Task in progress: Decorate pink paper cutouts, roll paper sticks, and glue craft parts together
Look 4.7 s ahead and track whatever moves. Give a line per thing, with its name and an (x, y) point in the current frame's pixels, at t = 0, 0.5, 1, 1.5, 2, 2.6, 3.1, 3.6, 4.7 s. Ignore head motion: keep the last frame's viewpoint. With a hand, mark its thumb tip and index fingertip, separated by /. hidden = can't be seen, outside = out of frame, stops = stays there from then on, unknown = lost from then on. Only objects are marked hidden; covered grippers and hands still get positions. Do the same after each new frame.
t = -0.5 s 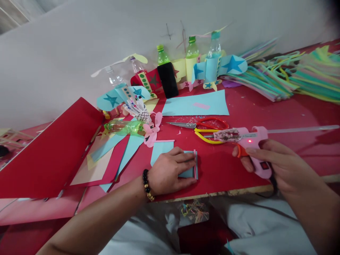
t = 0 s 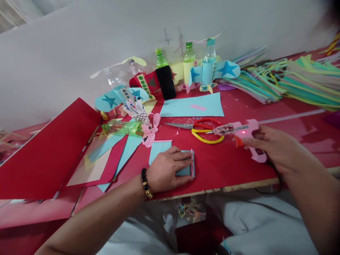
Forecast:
right hand: (241, 140)/(242, 134) (242, 135)/(251, 130) (202, 167)/(190, 168) (201, 169)/(192, 169) (201, 170)/(193, 170) (201, 169)/(193, 170) (201, 169)/(192, 169) (202, 169)/(193, 169) (203, 174)/(196, 177)

